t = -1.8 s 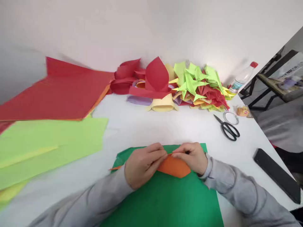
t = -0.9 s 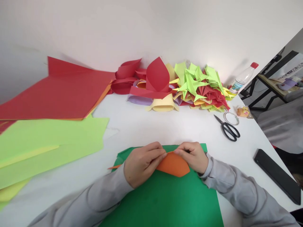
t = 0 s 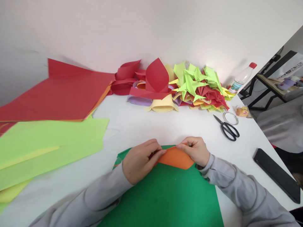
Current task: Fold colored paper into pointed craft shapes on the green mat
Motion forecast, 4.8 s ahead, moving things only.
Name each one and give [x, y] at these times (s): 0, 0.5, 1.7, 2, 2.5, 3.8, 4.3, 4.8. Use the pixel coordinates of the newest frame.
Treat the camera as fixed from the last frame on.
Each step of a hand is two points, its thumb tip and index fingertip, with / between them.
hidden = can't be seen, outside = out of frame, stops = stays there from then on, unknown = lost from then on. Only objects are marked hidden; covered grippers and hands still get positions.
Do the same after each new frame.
orange paper airplane: [170, 158] [169, 158] [177, 151] [180, 151] [180, 155] [188, 152] [183, 143] [179, 139]
left hand: [163, 149]/[160, 158] [164, 150]/[155, 157] [165, 154]/[170, 151] [171, 152]/[177, 144] [168, 156]/[172, 152] [180, 158]/[184, 146] [174, 150]/[179, 143] [184, 159]/[192, 155]
right hand: [176, 146]/[178, 151] [175, 149]/[179, 154] [191, 143]/[190, 139] [188, 146]/[189, 141] [195, 145]/[194, 148] [199, 138]/[197, 130] [202, 151]/[193, 153] [196, 156]/[189, 154]

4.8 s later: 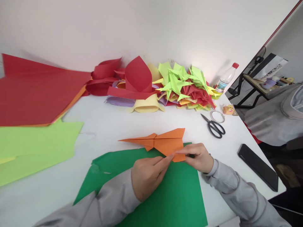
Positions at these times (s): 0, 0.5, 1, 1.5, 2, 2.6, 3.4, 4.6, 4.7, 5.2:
orange paper airplane: [162, 140] [163, 138] [162, 138] [169, 132] [163, 136] [170, 144] [175, 163] [174, 178] stops
left hand: [166, 160]/[175, 155] [170, 158]/[176, 158] [171, 159]/[175, 155] [164, 147]/[163, 145] [159, 137]/[158, 136] [162, 140]/[160, 145] [163, 141]/[168, 142] [170, 152]/[171, 156] [170, 153]/[172, 155] [168, 154]/[171, 153]
right hand: [180, 156]/[173, 154] [174, 160]/[174, 156] [175, 157]/[176, 154] [200, 133]/[198, 136] [203, 131]/[196, 129] [187, 149]/[184, 147] [192, 145]/[190, 140] [173, 154]/[175, 155] [173, 154]/[175, 154] [172, 155]/[171, 152]

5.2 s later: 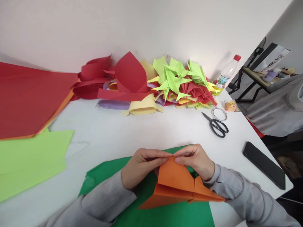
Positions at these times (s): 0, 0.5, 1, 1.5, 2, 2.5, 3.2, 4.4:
left hand: [169, 160]/[173, 158] [167, 159]/[173, 162] [171, 159]/[172, 164] [172, 158]/[172, 166] [172, 159]/[171, 164] [170, 154]/[169, 166] [175, 161]/[171, 168] [173, 158]/[165, 164]
right hand: [174, 161]/[173, 157] [172, 158]/[174, 161] [173, 161]/[173, 161] [171, 161]/[174, 164] [173, 159]/[175, 162] [172, 159]/[175, 162] [170, 163]/[176, 165] [175, 162]/[177, 164]

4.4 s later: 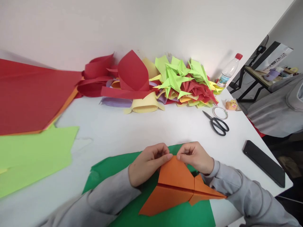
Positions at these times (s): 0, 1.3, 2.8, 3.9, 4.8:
orange paper airplane: [178, 187] [178, 149] [176, 134] [175, 135] [173, 135]
left hand: [174, 155]/[167, 161] [164, 144]/[161, 133] [172, 154]/[173, 158] [173, 154]/[160, 150] [172, 154]/[157, 151]
right hand: [176, 158]/[178, 161] [196, 126]/[190, 126] [172, 158]/[173, 155] [172, 154]/[178, 153] [172, 154]/[179, 153]

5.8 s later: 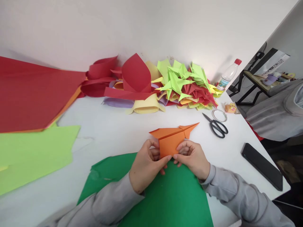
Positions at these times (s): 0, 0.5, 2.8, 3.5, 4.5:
orange paper airplane: [172, 137] [175, 136] [202, 138] [173, 148] [168, 150]
left hand: [173, 155]/[157, 147] [169, 153]/[150, 148] [172, 153]/[167, 160] [171, 154]/[170, 160] [175, 161]/[176, 156]
right hand: [171, 158]/[178, 151] [174, 154]/[181, 148] [182, 148]/[179, 145] [175, 169]/[166, 163] [173, 179]/[167, 167]

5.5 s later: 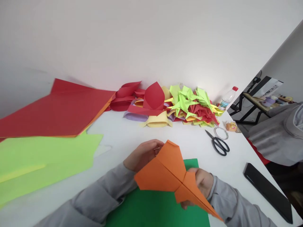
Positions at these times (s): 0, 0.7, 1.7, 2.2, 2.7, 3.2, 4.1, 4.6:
orange paper airplane: [172, 175] [169, 185] [184, 159] [184, 159] [181, 162] [180, 164] [178, 165] [182, 160]
left hand: [158, 143]/[162, 146] [163, 150]/[163, 152] [163, 152]/[160, 154] [166, 151]/[160, 155] [162, 147]/[166, 149] [165, 151]/[165, 150] [166, 154]/[166, 153] [163, 147]/[167, 144]
right hand: [188, 187]/[187, 190] [189, 193]/[183, 193] [194, 162]/[189, 174] [194, 163]/[188, 173] [193, 166]/[187, 177] [190, 169]/[184, 178] [190, 171]/[184, 178] [193, 167]/[188, 176]

